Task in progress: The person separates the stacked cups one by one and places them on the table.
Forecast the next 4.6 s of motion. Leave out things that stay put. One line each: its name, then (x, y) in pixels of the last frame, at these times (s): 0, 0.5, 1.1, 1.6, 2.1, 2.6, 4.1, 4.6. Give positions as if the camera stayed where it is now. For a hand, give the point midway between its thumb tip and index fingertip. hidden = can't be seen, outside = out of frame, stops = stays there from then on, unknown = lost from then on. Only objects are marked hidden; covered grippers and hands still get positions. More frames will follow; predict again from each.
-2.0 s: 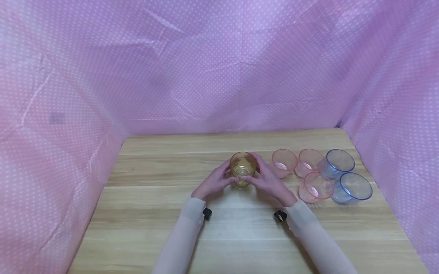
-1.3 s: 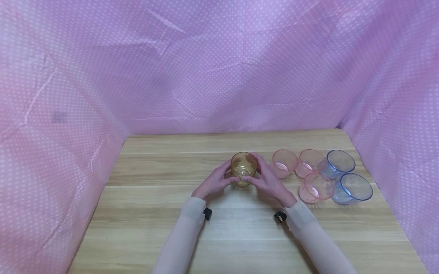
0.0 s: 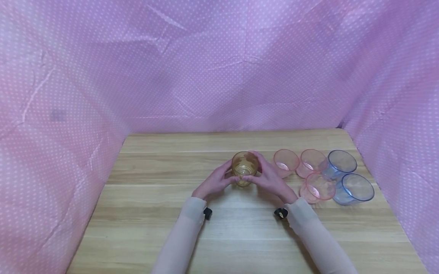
translucent yellow cup: (245, 166) (244, 165) (245, 165) (245, 165) (249, 161) (256, 160) (281, 180) (283, 186)
right hand: (243, 166) (243, 165) (244, 165) (245, 164) (250, 161) (257, 161) (282, 182) (284, 188)

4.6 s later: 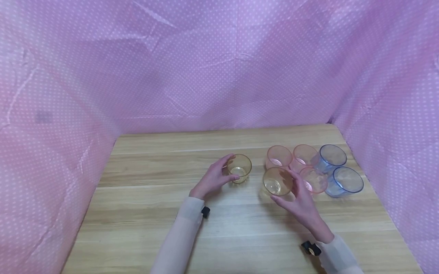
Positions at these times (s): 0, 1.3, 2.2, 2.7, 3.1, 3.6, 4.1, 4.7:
translucent yellow cup: (239, 168) (239, 168) (239, 168) (239, 168) (241, 168) (241, 167) (250, 159) (255, 161)
left hand: (236, 167) (236, 167) (236, 167) (236, 167) (237, 167) (238, 166) (247, 158) (251, 158)
right hand: (278, 184) (281, 188) (286, 184) (290, 181) (289, 177) (284, 174) stops

